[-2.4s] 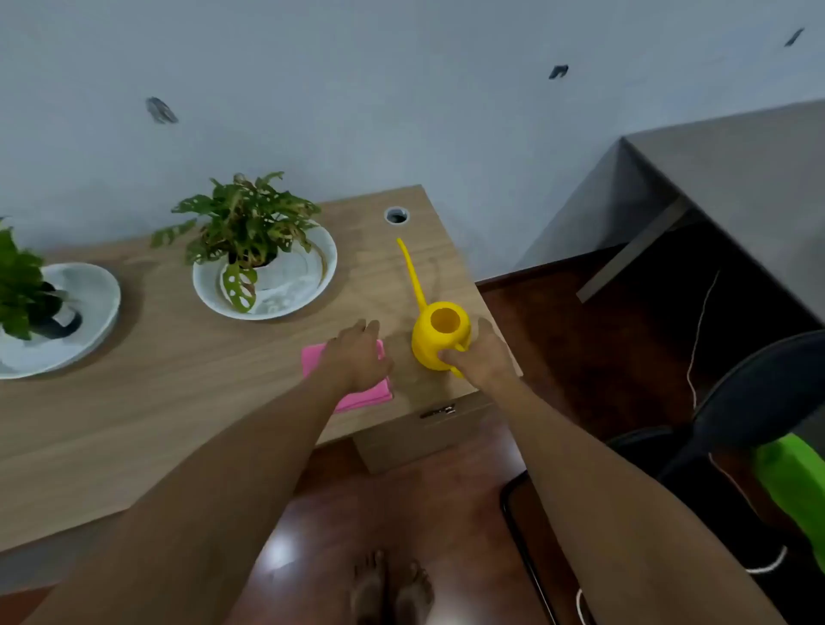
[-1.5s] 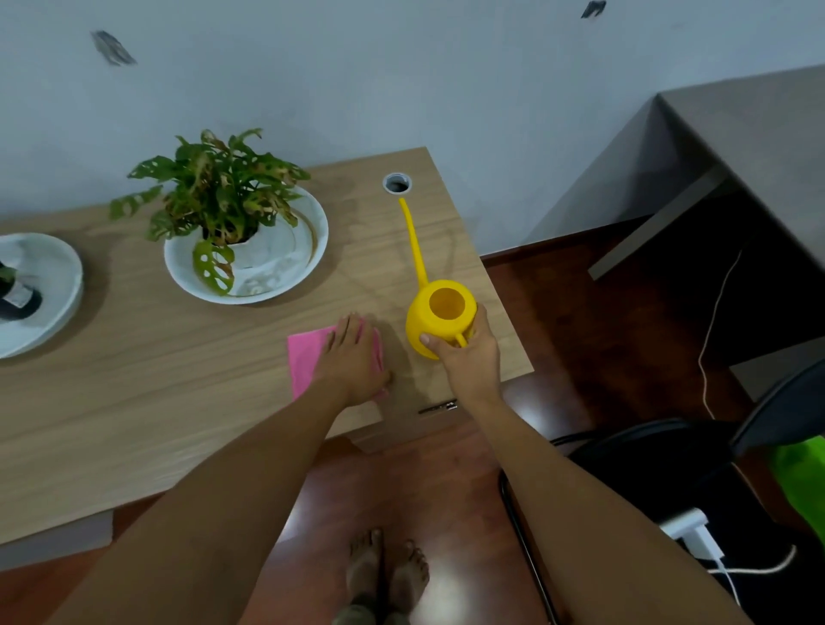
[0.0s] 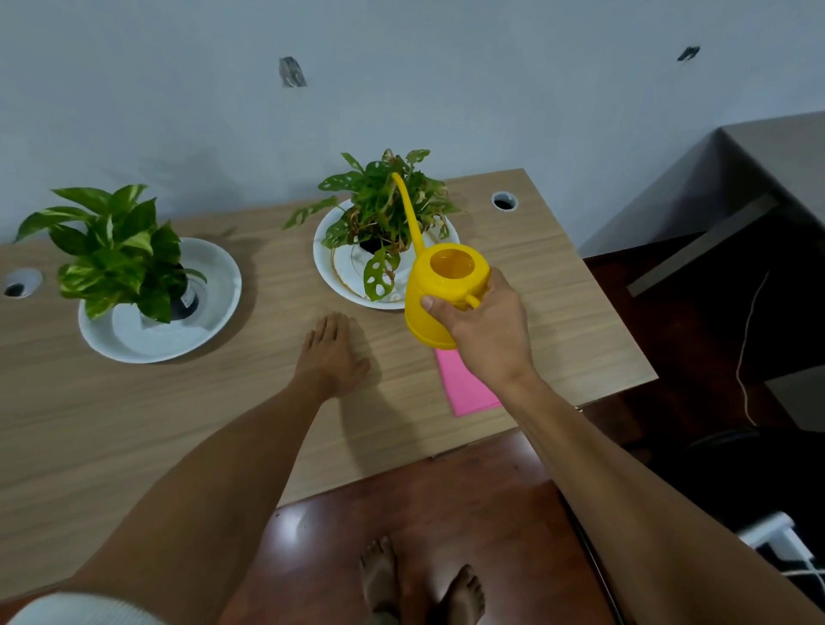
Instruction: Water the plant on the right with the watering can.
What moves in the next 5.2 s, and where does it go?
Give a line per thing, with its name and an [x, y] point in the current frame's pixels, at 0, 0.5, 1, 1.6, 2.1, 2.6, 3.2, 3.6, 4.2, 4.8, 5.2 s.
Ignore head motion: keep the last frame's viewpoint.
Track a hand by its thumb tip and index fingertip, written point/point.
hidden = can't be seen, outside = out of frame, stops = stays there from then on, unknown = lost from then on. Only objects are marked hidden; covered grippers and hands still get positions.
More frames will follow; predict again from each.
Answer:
yellow watering can: [445, 295] [444, 277] [445, 270] [463, 292] [461, 270] [455, 279] [473, 278] [455, 262] [460, 286] [482, 268] [464, 256]
right hand: [424, 297]/[461, 269] [420, 266]/[449, 259] [420, 257]/[453, 256] [438, 271]/[480, 277] [433, 251]/[460, 246] [425, 261]/[454, 253] [443, 257]/[477, 256] [429, 242]/[461, 244] [432, 268]/[470, 261] [454, 249]/[501, 248] [433, 237]/[479, 226]

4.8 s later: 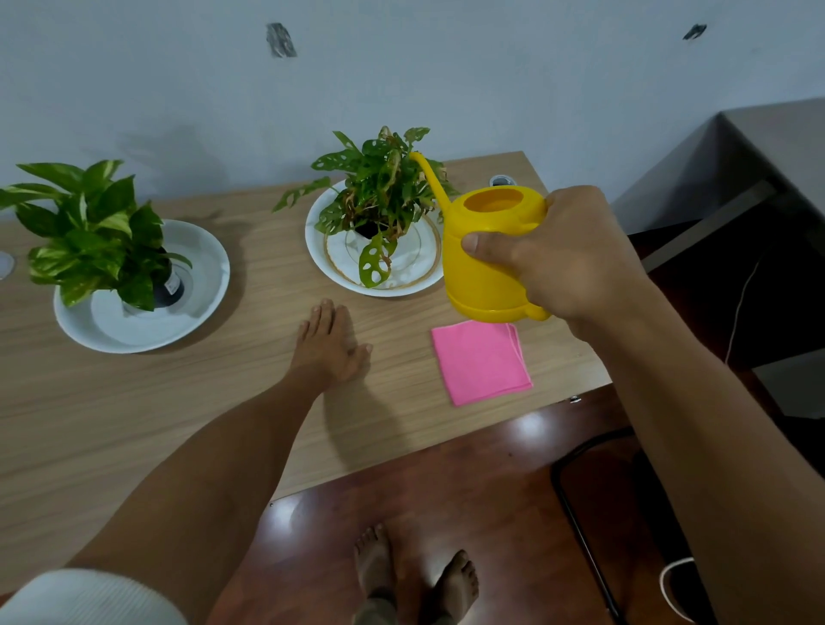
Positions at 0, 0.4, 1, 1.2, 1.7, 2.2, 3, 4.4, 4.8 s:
yellow watering can: [492, 253] [472, 239] [483, 266] [490, 268] [488, 257] [472, 243] [483, 262] [453, 251] [280, 264]
left hand: [367, 343]/[338, 305] [368, 342]/[337, 305] [367, 343]/[337, 305] [368, 343]/[338, 305] [367, 343]/[338, 305] [368, 343]/[338, 305] [367, 343]/[338, 304] [330, 363]/[291, 320] [238, 380]/[199, 344]
right hand: [462, 232]/[513, 230] [440, 217]/[487, 206] [450, 253]/[497, 245] [460, 253]/[508, 248] [458, 237]/[506, 235] [441, 223]/[490, 219] [455, 237]/[514, 234] [423, 231]/[456, 216] [237, 253]/[288, 227]

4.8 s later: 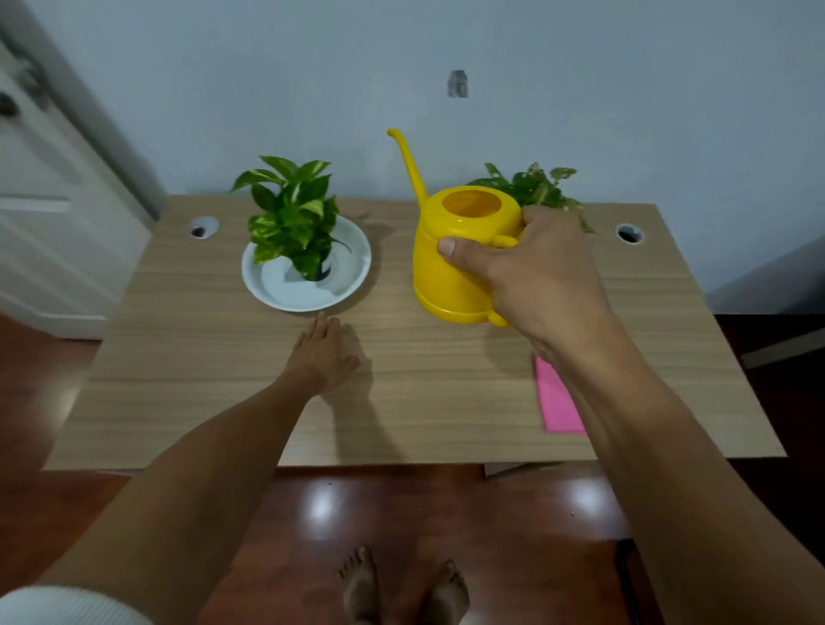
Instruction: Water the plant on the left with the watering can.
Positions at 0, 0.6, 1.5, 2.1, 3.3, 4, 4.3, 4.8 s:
yellow watering can: [463, 254] [315, 273] [323, 258] [329, 259] [324, 259] [317, 235] [304, 242] [319, 258]
left hand: [357, 355]/[333, 318] [292, 364]/[266, 331] [299, 360]/[269, 324] [307, 361]/[277, 324] stops
right hand: [440, 239]/[472, 228] [282, 259]/[325, 243] [281, 242]/[334, 228] [289, 244]/[344, 234] [279, 249]/[339, 228] [273, 218]/[342, 200] [258, 228]/[325, 206] [275, 250]/[335, 225]

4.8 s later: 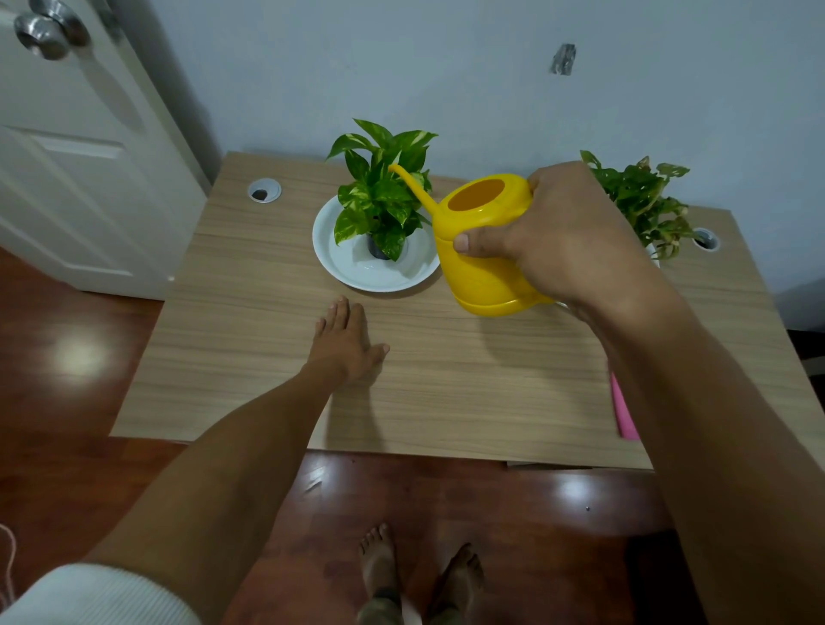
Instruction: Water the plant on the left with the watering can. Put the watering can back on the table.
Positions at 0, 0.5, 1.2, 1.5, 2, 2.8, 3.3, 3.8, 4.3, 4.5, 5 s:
yellow watering can: [487, 245] [498, 236] [483, 233] [485, 239] [486, 241] [472, 258] [618, 318] [779, 378] [784, 396] [774, 399] [767, 403]
left hand: [386, 343]/[352, 302] [386, 343]/[354, 302] [385, 343]/[353, 302] [385, 343]/[353, 302] [386, 343]/[353, 302] [399, 342]/[375, 298] [511, 354]/[480, 306] [691, 399]/[654, 345] [709, 408]/[687, 356] [711, 406]/[686, 358] [707, 408]/[680, 364]
right hand: [450, 232]/[500, 210] [461, 219]/[516, 201] [449, 216]/[504, 199] [451, 222]/[504, 209] [454, 225]/[507, 210] [470, 262]/[500, 229] [667, 341]/[681, 303] outside outside [820, 414]/outside [808, 420]/outside

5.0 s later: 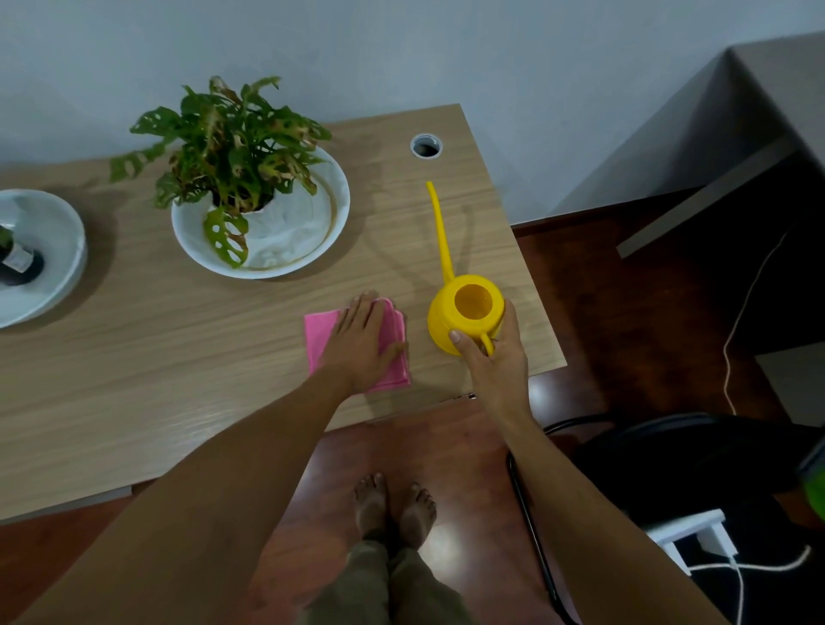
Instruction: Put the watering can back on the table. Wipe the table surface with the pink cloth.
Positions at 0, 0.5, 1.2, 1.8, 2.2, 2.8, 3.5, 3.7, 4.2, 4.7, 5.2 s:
pink cloth: [357, 347] [357, 347] [355, 350] [264, 317] [116, 318] [97, 291] [142, 313] [141, 284] [140, 261] [133, 250] [135, 220]
left hand: [400, 341]/[379, 300] [360, 334]/[349, 294] [313, 338]/[318, 327] [217, 310]/[221, 304] [54, 309]/[72, 302] [58, 321]/[61, 317] [80, 350]/[69, 316] stops
right hand: [454, 332]/[489, 297] [431, 307]/[456, 272] [386, 320]/[390, 315] [301, 300]/[291, 287] [161, 288]/[173, 291] [165, 295]/[157, 290] [102, 334]/[122, 292] [99, 295]/[126, 258] [103, 267]/[121, 237] [95, 256]/[111, 227] [94, 223]/[113, 199]

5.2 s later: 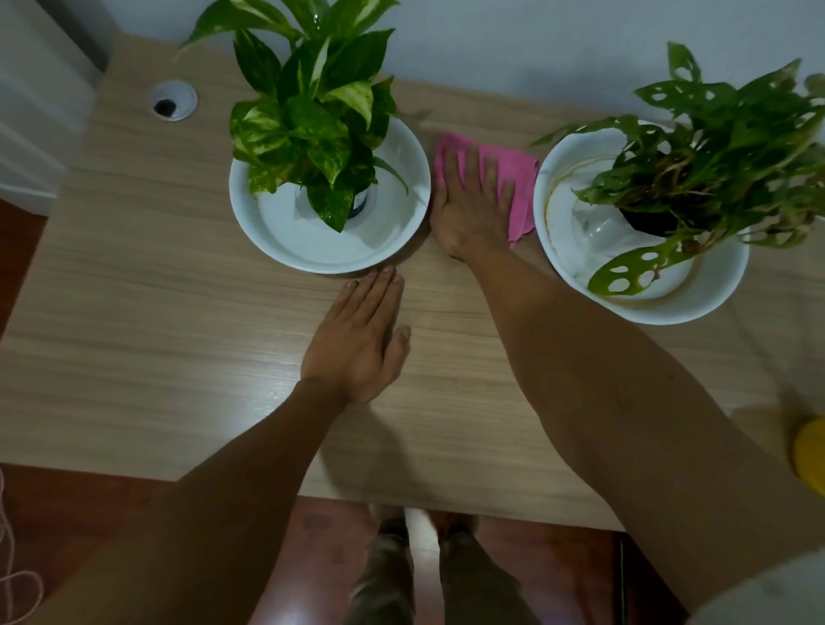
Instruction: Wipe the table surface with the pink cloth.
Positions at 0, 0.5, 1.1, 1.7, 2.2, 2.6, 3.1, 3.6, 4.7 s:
pink cloth: [485, 188] [481, 241] [459, 279] [375, 327] [516, 316] [652, 371] [766, 313] [707, 414] [473, 382]
left hand: [400, 324]/[392, 276] [401, 326]/[393, 277] [333, 346]/[317, 302] [283, 355]/[259, 313] [431, 379]/[414, 327] [578, 412]/[550, 355] [634, 411]/[604, 361] [541, 426]/[513, 372] [240, 399]/[213, 354]
right hand: [441, 177]/[455, 149] [441, 232]/[449, 196] [416, 275]/[425, 237] [335, 353]/[330, 307] [475, 325]/[477, 280] [616, 383]/[609, 336] [730, 299]/[740, 269] [660, 401]/[680, 363] [435, 396]/[428, 347]

